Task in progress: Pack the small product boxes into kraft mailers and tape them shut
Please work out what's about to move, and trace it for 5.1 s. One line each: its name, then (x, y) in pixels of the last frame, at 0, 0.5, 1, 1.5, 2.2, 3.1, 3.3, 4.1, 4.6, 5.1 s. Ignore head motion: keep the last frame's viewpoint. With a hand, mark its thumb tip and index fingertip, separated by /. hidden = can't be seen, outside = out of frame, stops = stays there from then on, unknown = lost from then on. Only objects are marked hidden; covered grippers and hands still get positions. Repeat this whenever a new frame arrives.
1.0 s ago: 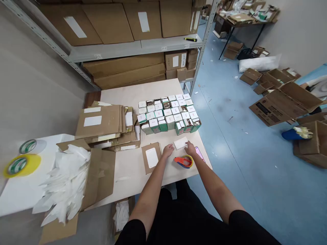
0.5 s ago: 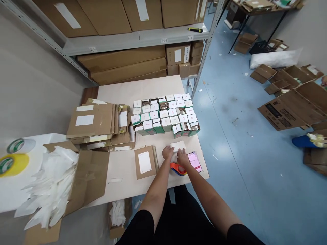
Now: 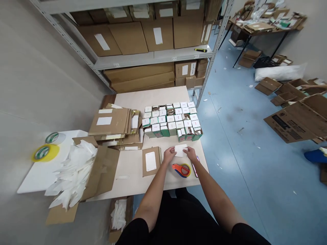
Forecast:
white adhesive label: (181, 149) (188, 151) (188, 154) (180, 151) (127, 152) (132, 168) (134, 169) (133, 170) (88, 188) (9, 233)
label backing paper: hidden hidden hidden hidden hidden hidden hidden (129, 178) (88, 192) (45, 195)
left hand: (175, 152)/(175, 147) (184, 153)/(182, 151) (181, 156)/(180, 153) (174, 150)/(175, 148) (116, 167)/(124, 162) (119, 182)/(123, 176) (121, 183)/(126, 178) (118, 188)/(122, 182) (51, 213)/(59, 207) outside
right hand: (183, 149)/(183, 148) (195, 149)/(196, 149) (195, 152)/(195, 151) (185, 152)/(185, 149) (125, 175)/(129, 167) (118, 183)/(121, 181) (122, 185)/(124, 183) (131, 184)/(137, 183) (95, 192)/(105, 189) (45, 200)/(60, 190)

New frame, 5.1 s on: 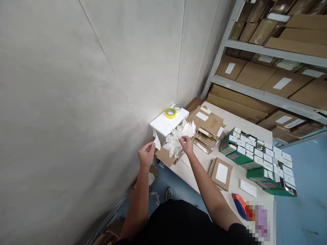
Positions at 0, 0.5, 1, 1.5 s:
white adhesive label: (156, 141) (192, 144) (230, 158) (227, 171)
left hand: (154, 144)/(154, 143) (194, 151)/(195, 150) (226, 163)/(219, 161) (223, 176)/(221, 175)
right hand: (179, 138)/(181, 139) (198, 148)/(193, 150) (233, 167)/(230, 167) (230, 179)/(231, 176)

